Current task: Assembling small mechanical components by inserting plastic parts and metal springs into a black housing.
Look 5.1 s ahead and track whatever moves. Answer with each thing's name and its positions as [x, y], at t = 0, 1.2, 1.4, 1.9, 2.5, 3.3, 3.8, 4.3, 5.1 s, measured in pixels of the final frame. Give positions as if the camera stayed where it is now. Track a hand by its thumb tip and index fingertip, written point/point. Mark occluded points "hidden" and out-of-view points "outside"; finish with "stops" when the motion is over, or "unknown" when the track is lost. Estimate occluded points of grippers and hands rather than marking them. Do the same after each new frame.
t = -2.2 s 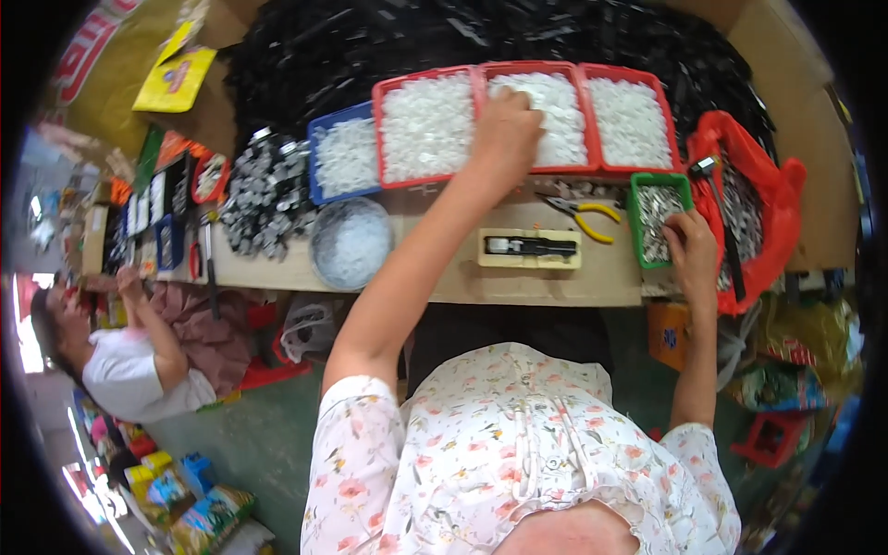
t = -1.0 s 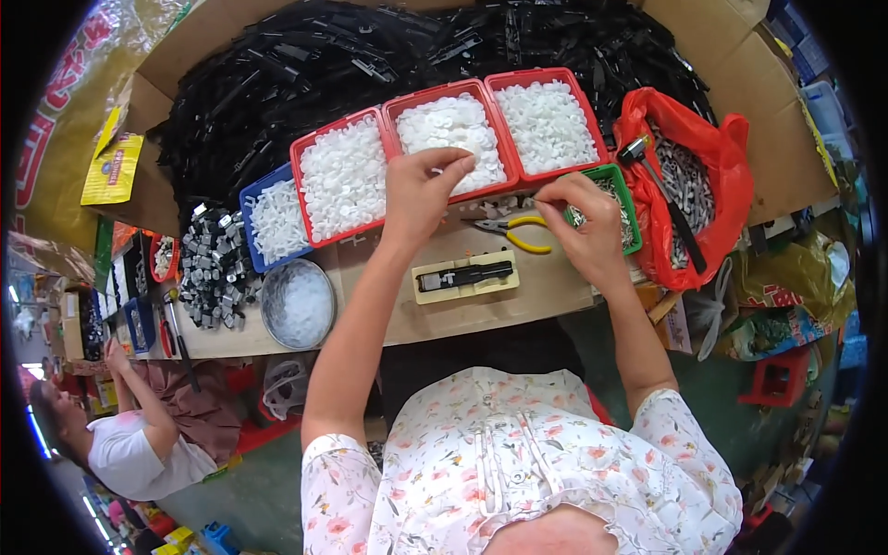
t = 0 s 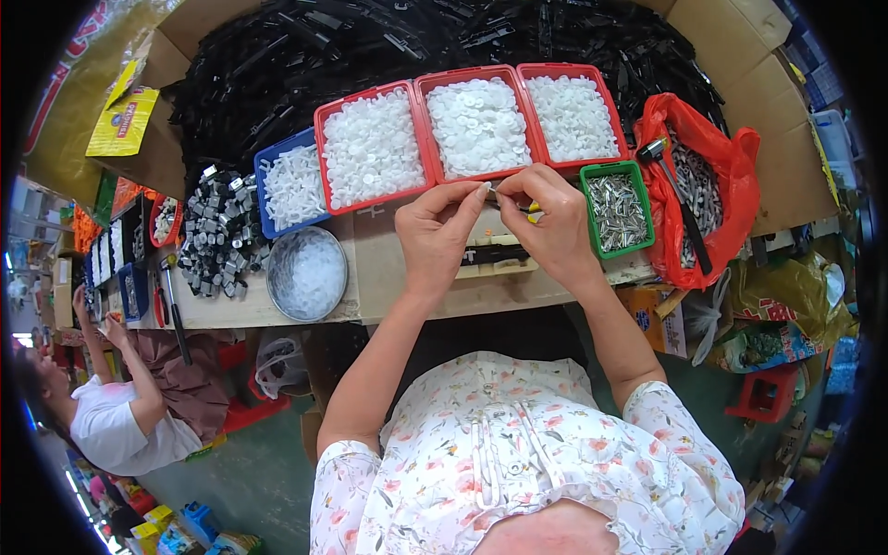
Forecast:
white plastic gear: [486, 186] [482, 225] [479, 226] [478, 235] [483, 255] [478, 254] hidden hidden hidden
small metal axle pin: [493, 190] [485, 229] [483, 231] [480, 241] [485, 256] hidden hidden hidden hidden
left hand: [479, 191]/[479, 182] [472, 225]/[477, 215] [464, 223]/[470, 216] [477, 249]/[475, 228] [469, 269]/[463, 241] [472, 284]/[477, 263] [461, 284]/[469, 256] [474, 281]/[486, 257] [577, 139]/[576, 141]
right hand: [506, 198]/[507, 191] [498, 225]/[491, 215] [498, 235]/[498, 221] [492, 242]/[494, 234] [497, 256]/[496, 249] [495, 260]/[492, 252] [497, 264]/[486, 252] [617, 200]/[618, 189] [613, 218]/[617, 213]

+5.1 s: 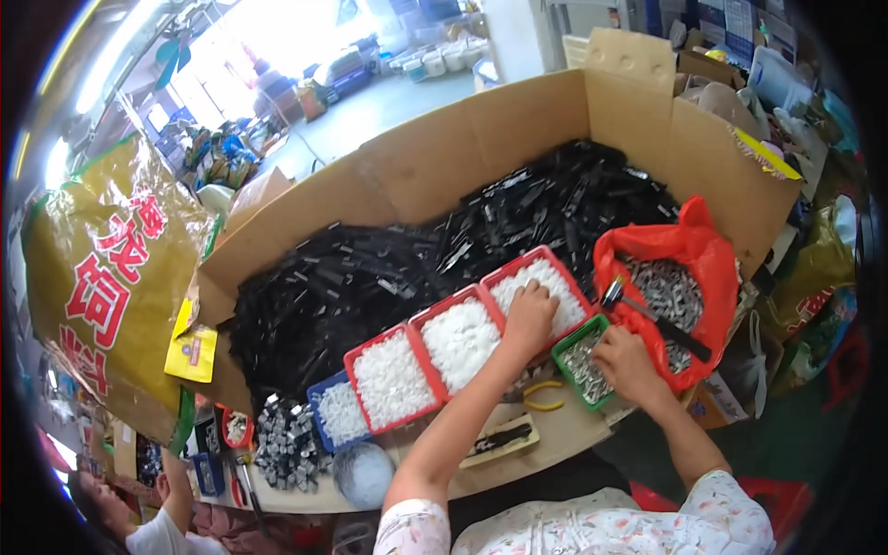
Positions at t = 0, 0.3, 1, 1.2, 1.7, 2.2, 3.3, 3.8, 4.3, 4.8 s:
small white plastic gear: hidden [559, 306] [479, 391] [477, 391] [489, 406] [487, 411] [497, 429] [496, 431] hidden hidden
small metal axle pin: hidden [594, 351] [483, 396] [482, 396] [493, 405] [489, 413] [499, 430] hidden hidden hidden
left hand: [553, 307]/[553, 308] [555, 307]/[553, 305] [475, 395]/[477, 388] [475, 399]/[473, 390] [479, 403]/[484, 395] [487, 421]/[485, 404] [493, 449]/[482, 433] [500, 452]/[497, 439] stops
right hand: [601, 362]/[602, 357] [599, 356]/[599, 352] [496, 399]/[489, 394] [495, 400]/[490, 394] [502, 409]/[498, 399] [499, 414]/[497, 408] [508, 426]/[505, 420] [508, 431]/[504, 426] [511, 437]/[495, 429] [657, 290]/[657, 281]

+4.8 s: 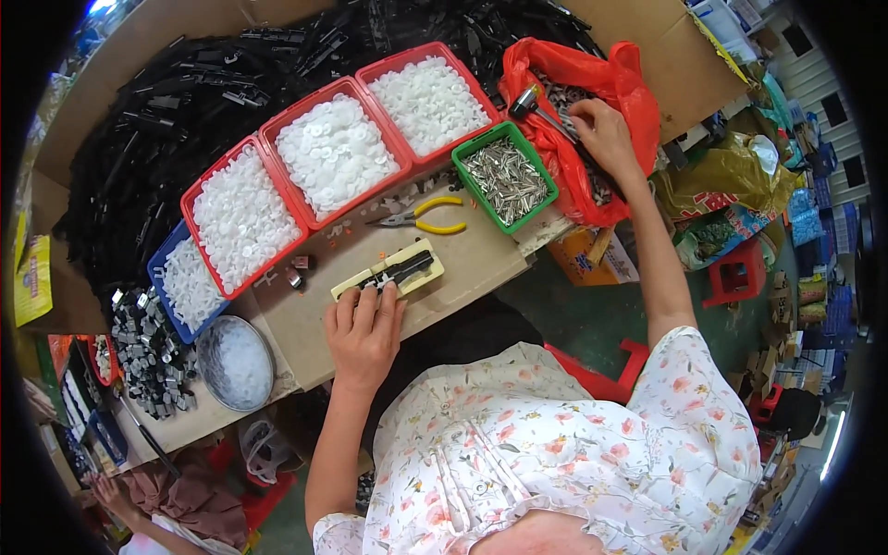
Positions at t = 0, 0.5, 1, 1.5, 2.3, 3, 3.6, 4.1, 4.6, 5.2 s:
white plastic cross-shaped stem: hidden hidden [189, 254] [182, 250] [212, 346] [212, 351] [302, 330] [329, 312] [303, 345] [335, 323]
gray metal slider bar: hidden hidden hidden hidden [524, 119] [400, 234] [332, 306] [352, 301] [325, 332] [359, 305]
left hand: [397, 305]/[390, 286] [359, 320]/[347, 302] [196, 258]/[185, 251] [185, 256]/[174, 243] [212, 346]/[207, 343] [209, 354]/[203, 348] [289, 336]/[279, 323] [314, 312]/[311, 303] [289, 343]/[286, 336] [337, 339]/[315, 318]
right hand: [572, 119]/[571, 111] [590, 106]/[594, 101] [572, 100]/[575, 101] [573, 105]/[575, 104] [531, 120]/[522, 107] [413, 234]/[398, 215] [351, 307]/[339, 290] [377, 305]/[362, 290] [350, 340]/[331, 320] [386, 313]/[358, 296]

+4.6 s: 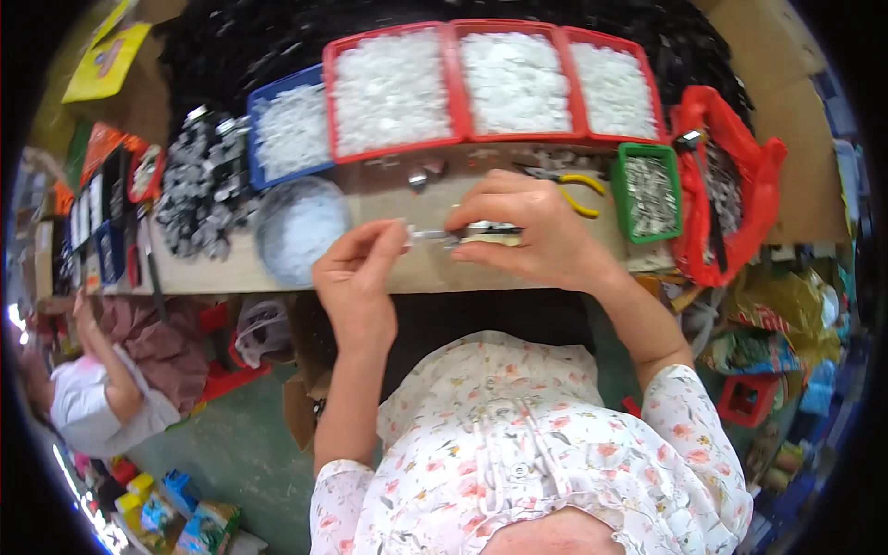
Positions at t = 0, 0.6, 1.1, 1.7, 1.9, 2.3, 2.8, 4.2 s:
white plastic cross-shaped stem: [420, 234] [472, 230] [514, 222] [537, 222] hidden hidden hidden [521, 221]
gray metal slider bar: [452, 234] [507, 227] [555, 226] [558, 227] [559, 226] [560, 225] [553, 223] [553, 223]
left hand: [402, 225]/[400, 218] [457, 248]/[450, 215] [501, 236]/[494, 213] [526, 240]/[530, 217] [530, 230]/[539, 212] [523, 235]/[544, 217] [511, 239]/[530, 219] [493, 171]/[492, 145]
right hand: [472, 256]/[467, 226] [524, 250]/[513, 217] [576, 243]/[572, 216] [574, 243]/[573, 217] [572, 245]/[571, 219] [572, 240]/[573, 223] outside [580, 100]/[590, 59]

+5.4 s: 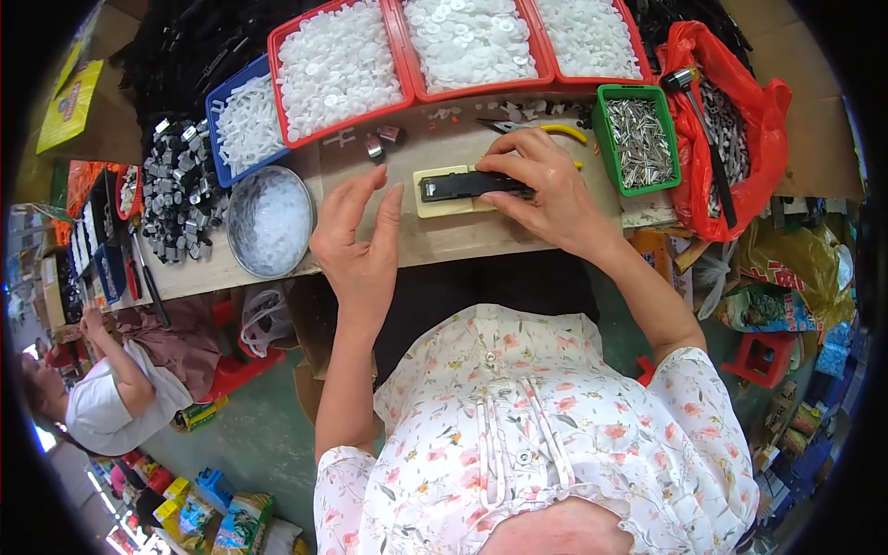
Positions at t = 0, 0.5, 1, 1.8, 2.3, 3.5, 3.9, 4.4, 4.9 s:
small mallet with black handle: [709, 143] [709, 143] [709, 143] [685, 154] [581, 199] [544, 173] [556, 202] [565, 188] [572, 136]
left hand: [394, 192]/[381, 170] [471, 209]/[473, 175] [458, 211]/[456, 185] [456, 203]/[469, 175] [464, 206]/[470, 171] [499, 232]/[498, 191] [462, 219]/[464, 183] [491, 222]/[487, 189] [473, 207]/[470, 175]
right hand: [492, 199]/[488, 165] [492, 201]/[480, 166] [549, 35]/[552, 8] [684, 160]/[679, 139] [593, 207]/[588, 179] [536, 186]/[525, 150] [556, 210]/[546, 186] [568, 184]/[559, 158] [566, 150]/[547, 103]

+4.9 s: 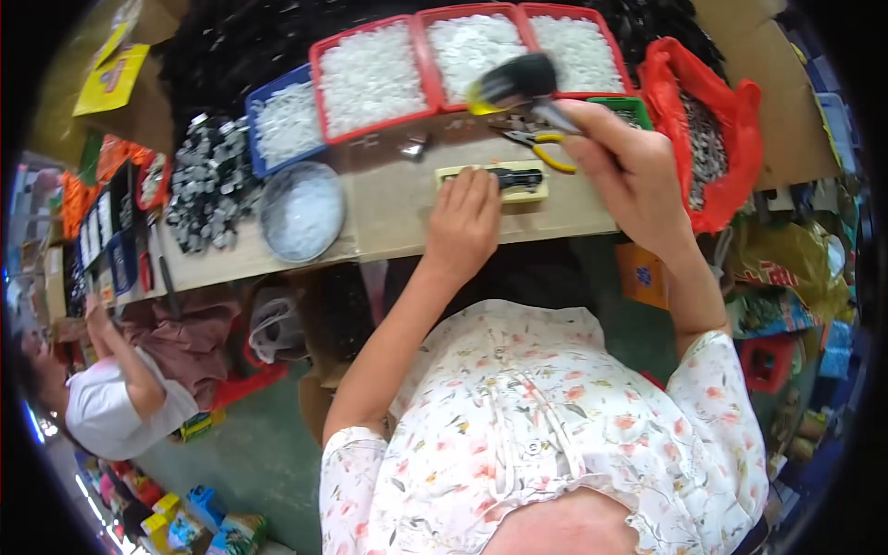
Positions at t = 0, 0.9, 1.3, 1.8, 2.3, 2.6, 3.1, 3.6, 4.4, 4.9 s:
small mallet with black handle: [576, 129] [601, 208] [701, 140] [699, 154] stops
yellow-handled pliers: [536, 142] [536, 142] [536, 142] [551, 147] [553, 152] [566, 149] [583, 140] [551, 164] [544, 195] [534, 149]
black housing base: hidden hidden hidden [448, 159] [432, 167] [461, 164] [485, 175] [485, 182] [480, 257] hidden
black housing cover: [494, 179] [504, 184] [509, 180] [447, 155] [431, 163] [461, 160] [486, 171] [485, 178] [480, 253] hidden
left hand: [494, 206]/[493, 177] [500, 201]/[498, 183] [506, 195]/[516, 164] [452, 127]/[444, 115] [428, 100]/[429, 156] [494, 129]/[471, 168] [515, 149]/[487, 183] [504, 169]/[504, 170] [498, 209]/[509, 250] [383, 281]/[383, 255]
right hand: [572, 141]/[557, 107] [592, 210]/[592, 194] [697, 133]/[702, 125] [557, 176]/[559, 161] [564, 160]/[566, 151] [575, 165]/[580, 155] [593, 160]/[593, 157] [576, 181]/[556, 163] [563, 205]/[562, 200] [561, 162]/[551, 152]

